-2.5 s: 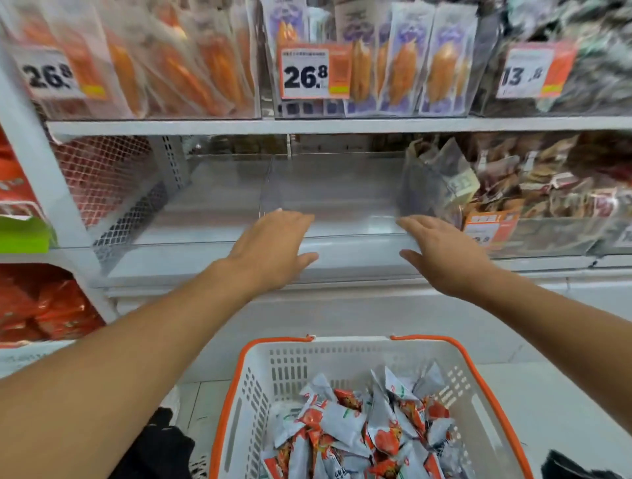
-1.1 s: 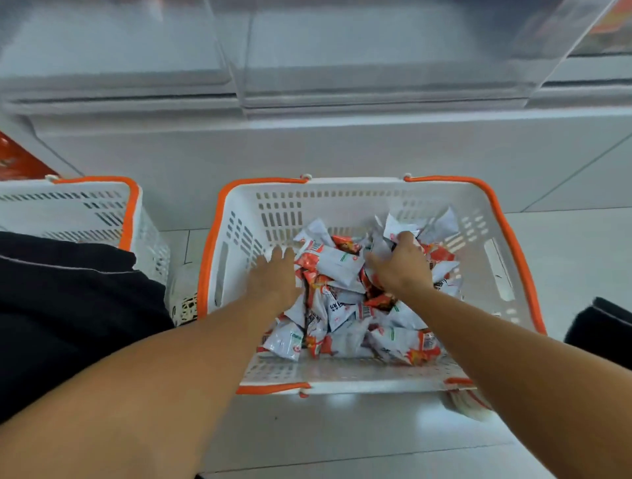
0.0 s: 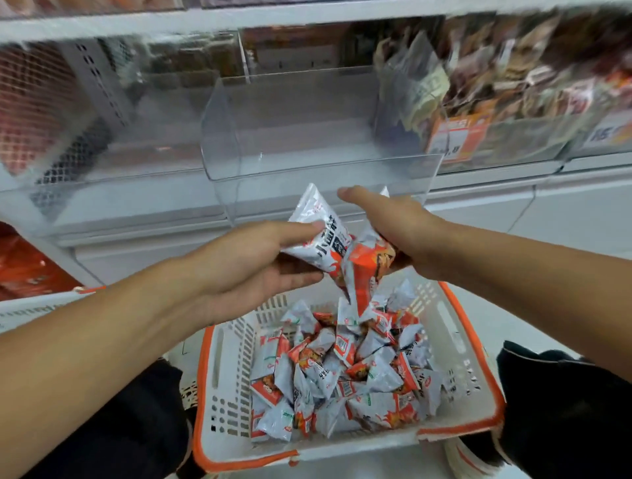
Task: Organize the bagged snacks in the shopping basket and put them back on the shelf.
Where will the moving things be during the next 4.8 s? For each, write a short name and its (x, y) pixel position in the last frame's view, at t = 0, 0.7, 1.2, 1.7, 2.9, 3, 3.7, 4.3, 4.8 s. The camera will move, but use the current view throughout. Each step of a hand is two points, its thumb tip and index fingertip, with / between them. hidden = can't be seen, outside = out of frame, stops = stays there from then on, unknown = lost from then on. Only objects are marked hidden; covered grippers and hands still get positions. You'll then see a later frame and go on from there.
white and orange snack packet: (318, 232) (325, 222) (302, 221) (294, 189) (238, 112) (235, 103) hidden hidden hidden
white and orange snack packet: (367, 262) (365, 238) (347, 243) (331, 220) (269, 130) (265, 135) (252, 132) stops
white and orange snack packet: hidden hidden hidden hidden hidden hidden hidden (291, 385) (307, 364)
left hand: (325, 227)/(339, 236) (375, 257)/(372, 230) (346, 265)/(351, 230) (335, 224)/(327, 198) (226, 178)/(213, 177) (229, 178)/(215, 178) (236, 187)/(227, 177) (312, 400)/(279, 374) (306, 352)/(298, 355)
right hand: (334, 190)/(345, 225) (314, 171)/(376, 197) (307, 147)/(371, 190) (315, 106)/(353, 155) (247, 123)/(260, 125) (245, 129)/(256, 126) (260, 111)/(288, 115) (370, 408)/(364, 368) (365, 356)/(360, 344)

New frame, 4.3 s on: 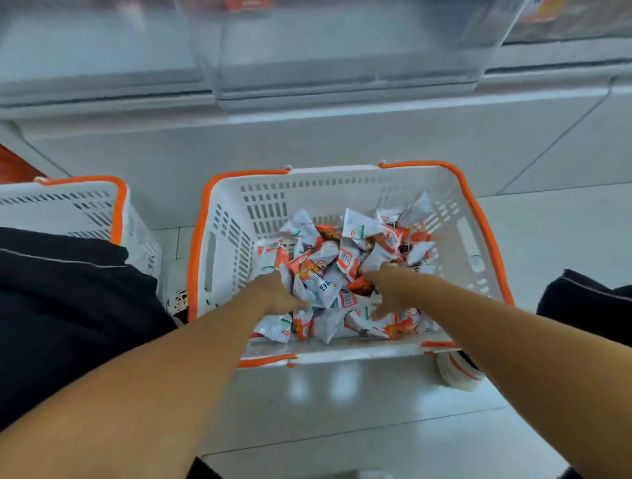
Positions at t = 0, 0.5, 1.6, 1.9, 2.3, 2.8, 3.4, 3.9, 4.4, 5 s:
white and orange snack packet: (291, 291) (309, 272) (311, 17) (301, 24) outside (387, 30) outside outside outside outside
white and orange snack packet: (375, 269) (370, 259) outside outside hidden hidden hidden hidden outside outside
left hand: (313, 307)/(278, 281) (309, 260)/(300, 263) (377, 134)/(398, 76) (363, 97)/(369, 74) (362, 65)/outside (376, 116)/outside (394, 71)/(335, 82) outside outside outside
right hand: (372, 317)/(368, 280) (375, 266)/(371, 254) (375, 36)/(376, 27) outside/(412, 9) outside/(333, 23) outside/(345, 14) outside outside outside outside

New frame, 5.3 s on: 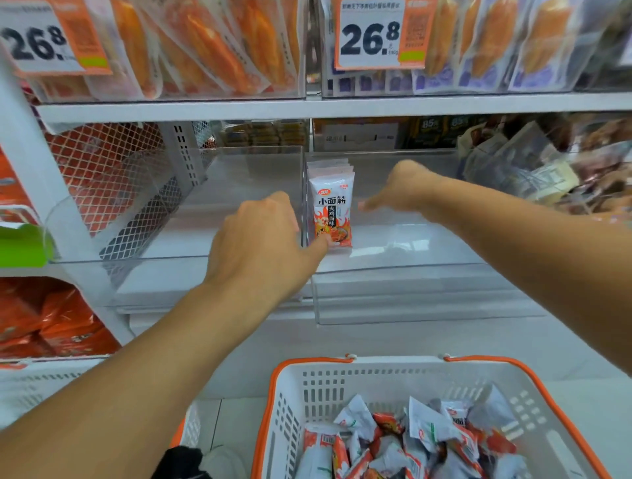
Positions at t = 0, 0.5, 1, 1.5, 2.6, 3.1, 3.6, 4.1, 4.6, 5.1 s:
white and orange snack packet: hidden hidden outside (404, 406) (469, 300) (469, 277) (394, 184) (331, 179) (335, 180) hidden
white and orange snack packet: hidden hidden (424, 440) (458, 365) (530, 291) (540, 305) (437, 182) (334, 225) (337, 226) (347, 223)
left hand: (334, 234)/(294, 233) outside/(345, 469) outside (398, 417)/(411, 406) (530, 368)/(502, 357) (548, 353)/(484, 326) (330, 211)/(289, 203) (316, 237)/(302, 248) (324, 234)/(303, 257) outside
right hand: (356, 207)/(385, 199) outside/(440, 449) outside/(439, 446) (464, 396)/(457, 387) (491, 299)/(449, 279) (523, 243)/(472, 256) (417, 175)/(405, 145) (330, 233)/(340, 212) (336, 226)/(359, 209) (426, 475)/(420, 418)

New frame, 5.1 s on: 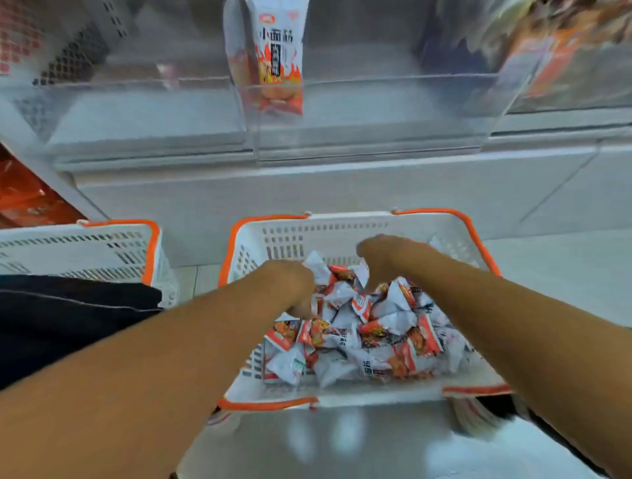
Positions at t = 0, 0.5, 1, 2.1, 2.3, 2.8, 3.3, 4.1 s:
white and orange snack packet: (328, 335) (338, 338) (331, 262) (325, 143) (325, 155) (344, 190) (332, 173) (368, 79)
white and orange snack packet: hidden (384, 301) (388, 249) (392, 188) (395, 164) (401, 164) (361, 183) (398, 118)
left hand: (319, 317)/(296, 304) (339, 322)/(318, 330) (345, 246)/(313, 249) (328, 171)/(349, 145) (356, 117)/(360, 139) (348, 108)/(366, 120) (377, 193)/(382, 149) (404, 187)/(397, 160)
right hand: (361, 293)/(363, 259) (383, 306)/(403, 305) (397, 232)/(412, 230) (398, 147)/(404, 125) (400, 120)/(388, 114) (394, 84)/(393, 99) (369, 107)/(372, 119) (414, 96)/(384, 83)

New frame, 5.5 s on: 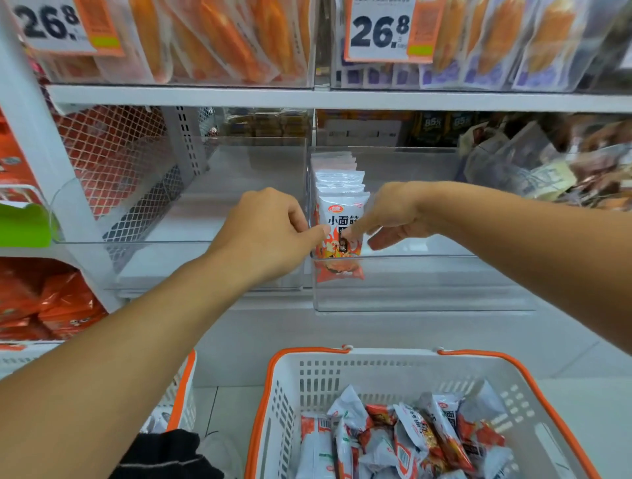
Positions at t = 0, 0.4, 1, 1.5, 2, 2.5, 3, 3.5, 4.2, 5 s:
white and orange snack packet: (340, 190) (354, 205) hidden hidden hidden hidden hidden hidden hidden hidden
white and orange snack packet: hidden hidden outside (361, 391) (402, 333) (406, 323) (401, 328) (441, 316) (442, 329) (370, 201)
white and orange snack packet: hidden hidden (442, 478) (446, 418) (521, 416) (469, 369) (477, 376) (498, 329) (480, 280) (368, 181)
left hand: (329, 224)/(306, 244) (385, 471)/(340, 464) (364, 478)/(341, 476) (374, 415)/(371, 420) (431, 381)/(454, 364) (405, 361)/(444, 344) (445, 378)/(430, 358) (508, 392)/(462, 355) (495, 401)/(448, 358) (328, 208)/(306, 212)
right hand: (343, 239)/(352, 229) (439, 442)/(417, 409) outside (453, 414)/(436, 420) (516, 385)/(494, 380) (477, 340)/(468, 346) (471, 325)/(497, 357) (502, 307)/(461, 314) (495, 341)/(475, 313) (385, 212)/(402, 179)

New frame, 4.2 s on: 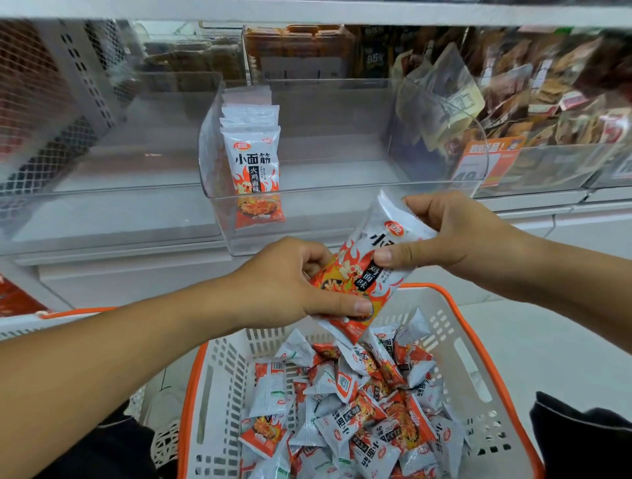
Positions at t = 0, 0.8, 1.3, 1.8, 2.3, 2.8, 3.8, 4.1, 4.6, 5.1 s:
white and orange snack packet: (370, 267) (290, 139) (266, 203) (263, 205) (243, 191) stops
white and orange snack packet: (380, 207) (251, 103) (242, 150) (259, 147) (274, 168) stops
white and orange snack packet: hidden hidden hidden hidden hidden (313, 416) (339, 346) (361, 273) (361, 276) (351, 241)
white and orange snack packet: (350, 422) (350, 422) (350, 422) (350, 422) (350, 422) (346, 421) (419, 329) (417, 267) (410, 273) (404, 276)
left hand: (376, 315)/(351, 286) (219, 141)/(196, 148) (217, 120)/(217, 109) (262, 172)/(252, 129) (336, 332)/(320, 322) (329, 404)/(307, 375) (335, 316)/(326, 325) (342, 242)/(347, 257) (346, 200)/(361, 238) (422, 338)/(351, 200)
right hand: (380, 261)/(373, 240) (275, 139)/(284, 97) (243, 132)/(261, 139) (255, 85)/(235, 151) (375, 335)/(366, 327) (355, 440)/(352, 397) (399, 347)/(397, 329) (392, 282)/(378, 283) (380, 287)/(356, 252) (368, 258)/(343, 250)

